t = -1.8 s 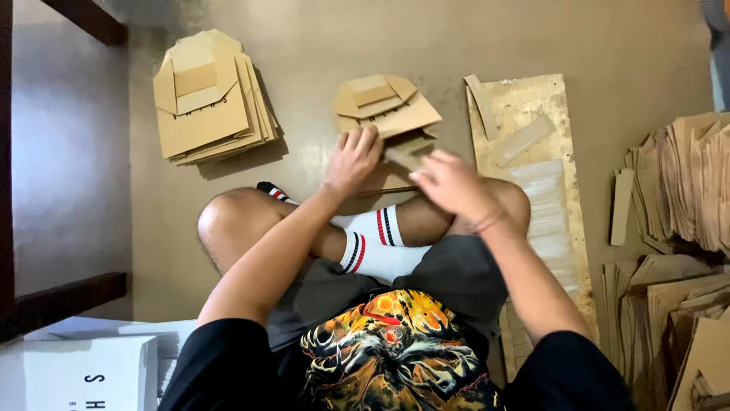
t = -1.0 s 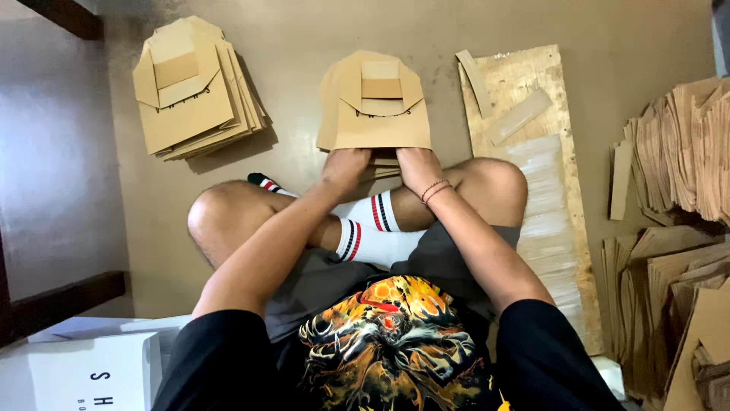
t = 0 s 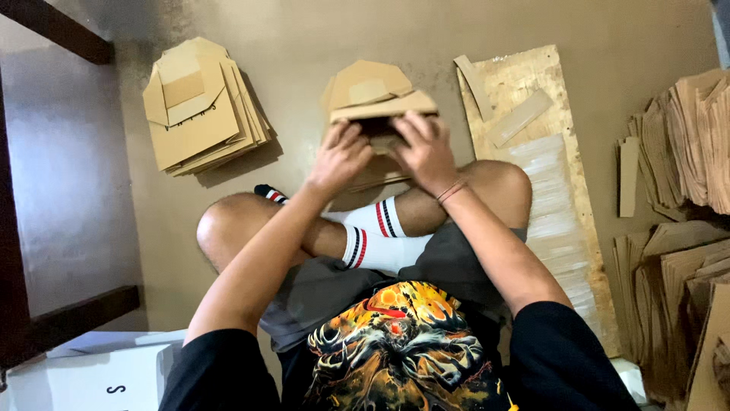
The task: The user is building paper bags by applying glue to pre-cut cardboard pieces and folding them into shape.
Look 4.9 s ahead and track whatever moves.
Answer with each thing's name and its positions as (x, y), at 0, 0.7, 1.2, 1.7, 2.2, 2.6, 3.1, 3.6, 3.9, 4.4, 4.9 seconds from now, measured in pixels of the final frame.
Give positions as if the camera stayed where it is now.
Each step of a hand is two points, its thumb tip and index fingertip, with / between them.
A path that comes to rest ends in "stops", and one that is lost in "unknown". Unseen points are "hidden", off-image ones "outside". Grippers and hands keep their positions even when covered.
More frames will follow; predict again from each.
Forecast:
brown SHIMA paper bag: (380, 100) (326, 98) (192, 101) stops
brown SHIMA paper bag: hidden (386, 110) (386, 110) (372, 111) (366, 96) (373, 109) (366, 112) (364, 107) (366, 102) (380, 100) (370, 116)
glued cardboard strip: (473, 87) (473, 87) (472, 83) (435, 99) (406, 136) hidden hidden hidden hidden hidden hidden
left hand: (361, 156)/(366, 143) (302, 131)/(291, 115) (197, 141)/(153, 136) (351, 165)/(344, 133) (362, 136)/(364, 129) (356, 155)/(356, 150) (359, 168)/(364, 162) (361, 167)/(355, 157) (360, 154)/(356, 148) (348, 135)/(357, 108) (350, 153)/(319, 123)
right hand: (395, 147)/(397, 147) (393, 146)/(395, 138) (475, 110)/(484, 102) (449, 122)/(467, 105) (426, 151)/(421, 129) (404, 157)/(404, 159) (394, 157)/(395, 159) (391, 151)/(395, 154) (373, 161)/(380, 152) (415, 123)/(413, 120) (415, 150)/(417, 150)

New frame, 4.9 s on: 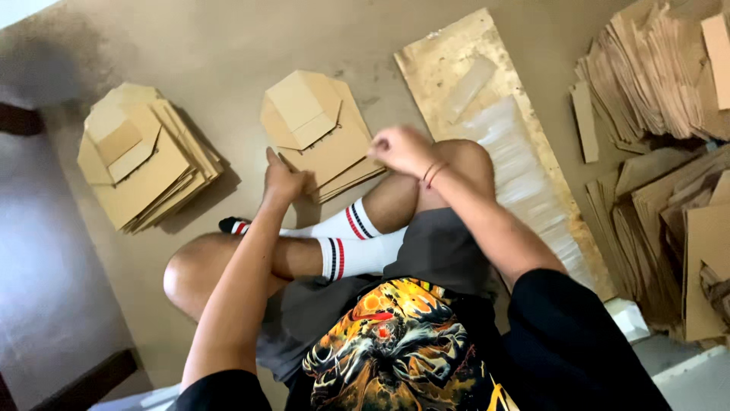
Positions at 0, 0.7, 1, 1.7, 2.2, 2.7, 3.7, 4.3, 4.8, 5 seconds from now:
brown SHIMA paper bag: (314, 129) (320, 128) (320, 128) (308, 115) (328, 116) (322, 116) (312, 109) (303, 122) (118, 162) (118, 154)
glued cardboard strip: (468, 87) (478, 75) (460, 70) (366, 117) hidden hidden hidden hidden hidden hidden
left hand: (308, 168)/(269, 145) (307, 160)/(293, 144) (312, 161)/(302, 148) (312, 159)/(310, 152) (324, 159)/(326, 148) (344, 184)/(343, 175) (312, 163)/(302, 152) (265, 144)/(257, 143) (101, 218)/(79, 207) (133, 186)/(82, 188)
right hand: (368, 152)/(371, 151) (447, 107)/(446, 107) (449, 115)/(454, 117) (410, 112)/(400, 95) (345, 164)/(352, 158) (354, 156)/(357, 159) (324, 159)/(322, 157) (334, 157)/(335, 150) (353, 117)/(371, 123) (397, 106)/(400, 99)

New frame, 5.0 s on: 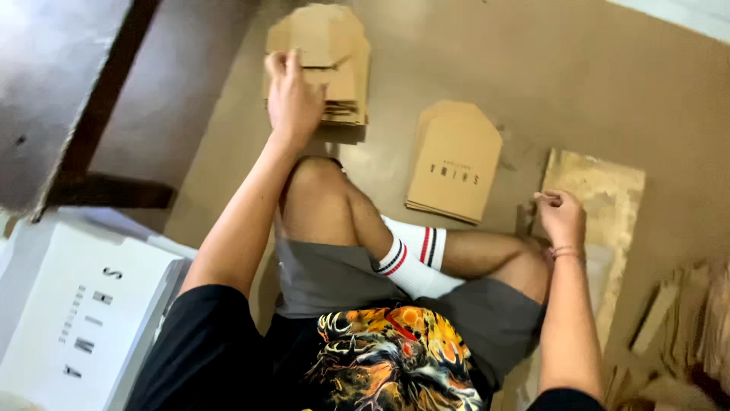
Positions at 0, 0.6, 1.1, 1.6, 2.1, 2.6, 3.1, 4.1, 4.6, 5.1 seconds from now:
brown SHIMA paper bag: (455, 161) (455, 161) (461, 151) (482, 151) (471, 151) (465, 145) (489, 138) (462, 158) (470, 162) (461, 148)
glued cardboard strip: (587, 210) (595, 209) (548, 160) hidden hidden hidden hidden hidden hidden hidden
glued cardboard strip: hidden hidden hidden hidden hidden hidden hidden hidden (605, 248) (617, 172)
left hand: (320, 87)/(290, 60) (437, 221)/(445, 172) (439, 188)/(440, 183) (461, 191)/(473, 180) (449, 216)/(452, 210) (437, 194)/(437, 180) (455, 166)/(457, 168) (440, 188)/(430, 148) (459, 185)/(457, 151) (430, 190)/(439, 177)
right hand: (541, 191)/(544, 186) (565, 211)/(603, 223) (549, 197)/(559, 190) (466, 207)/(473, 204) (462, 197)/(465, 199) (460, 186)/(469, 191) (488, 180)/(498, 167) (555, 219)/(549, 215) (545, 240)/(552, 243) (612, 208)/(619, 199)

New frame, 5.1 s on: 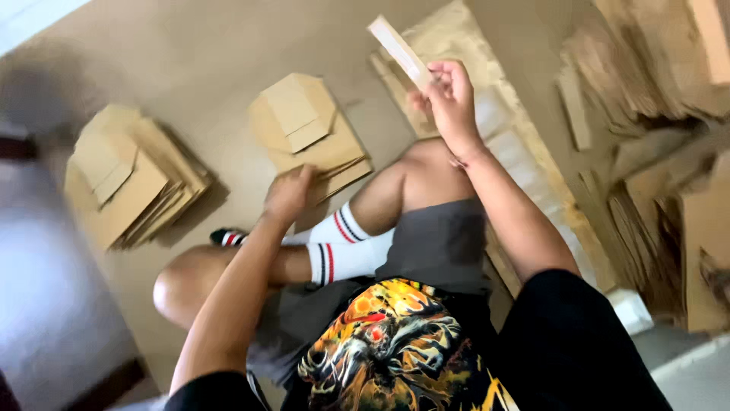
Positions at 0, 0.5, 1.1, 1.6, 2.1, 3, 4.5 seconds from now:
brown SHIMA paper bag: (306, 128) (302, 116) (308, 118) (301, 121) (287, 119) (218, 121) (119, 185)
glued cardboard strip: (401, 53) (331, 159) hidden hidden hidden hidden hidden
left hand: (311, 185)/(308, 169) (301, 163)/(306, 148) (328, 193)/(329, 186) (313, 182)/(305, 177) (304, 174)/(292, 159) (206, 172)/(194, 159) (303, 183)/(303, 168)
right hand: (428, 84)/(425, 72) (347, 172)/(341, 157) (342, 163)/(347, 162) (316, 163)/(334, 162) (307, 164)/(303, 161) (340, 156)/(326, 144) (441, 135)/(447, 133)

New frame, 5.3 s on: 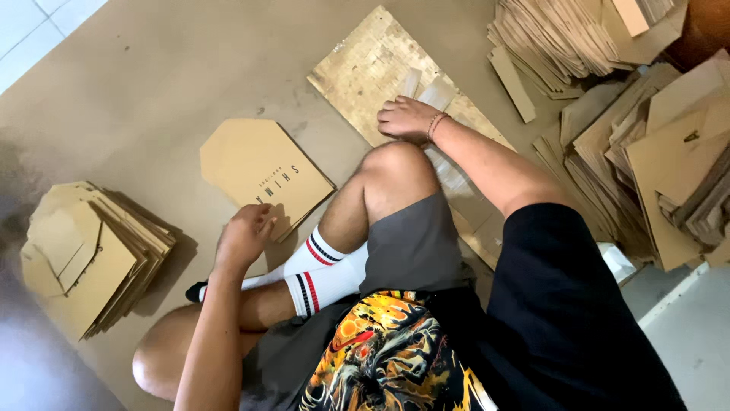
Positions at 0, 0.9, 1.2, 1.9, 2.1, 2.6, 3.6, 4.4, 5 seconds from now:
brown SHIMA paper bag: (266, 176) (266, 176) (266, 176) (266, 176) (266, 176) (253, 171) (255, 159) (239, 166) (230, 164)
glued cardboard strip: (408, 88) (384, 75) (353, 79) (372, 94) (356, 104) (282, 119) hidden hidden hidden
left hand: (272, 221)/(268, 209) (272, 221)/(268, 209) (267, 224)/(267, 210) (276, 223)/(273, 213) (291, 227)/(275, 208) (277, 218)/(269, 208) (301, 219)/(295, 210) (272, 218)/(261, 214) (226, 208)/(206, 191)
right hand: (383, 131)/(388, 128) (370, 124)/(375, 121) (384, 65)/(384, 53) (392, 90)/(390, 93) (388, 93)/(385, 91) (338, 139)/(325, 128) (304, 188)/(310, 190) (279, 218)/(278, 200) (283, 165)/(274, 166)

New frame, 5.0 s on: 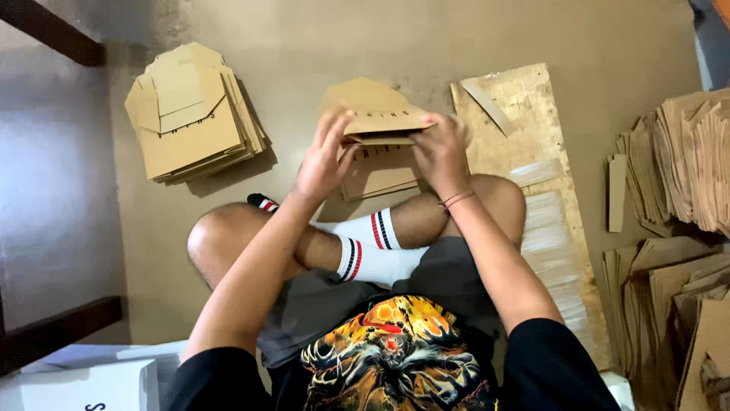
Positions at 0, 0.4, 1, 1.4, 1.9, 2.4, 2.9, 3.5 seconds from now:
brown SHIMA paper bag: (380, 114) (370, 117) (367, 121) (367, 103) (379, 123) (371, 120) stops
glued cardboard strip: (487, 106) (487, 106) (476, 99) (405, 147) hidden hidden hidden hidden
left hand: (353, 147)/(358, 123) (372, 160)/(364, 124) (359, 168)/(363, 163) (359, 150)/(363, 135) (365, 166)/(366, 151) (362, 185)/(360, 174) (363, 178)/(353, 169) (363, 139)/(352, 111)
right hand: (416, 142)/(411, 137) (411, 148)/(414, 158) (486, 127)/(494, 122) (431, 163)/(427, 145) (399, 175)/(405, 178) (395, 164)/(397, 168) (379, 175)/(389, 165) (409, 139)/(410, 120)

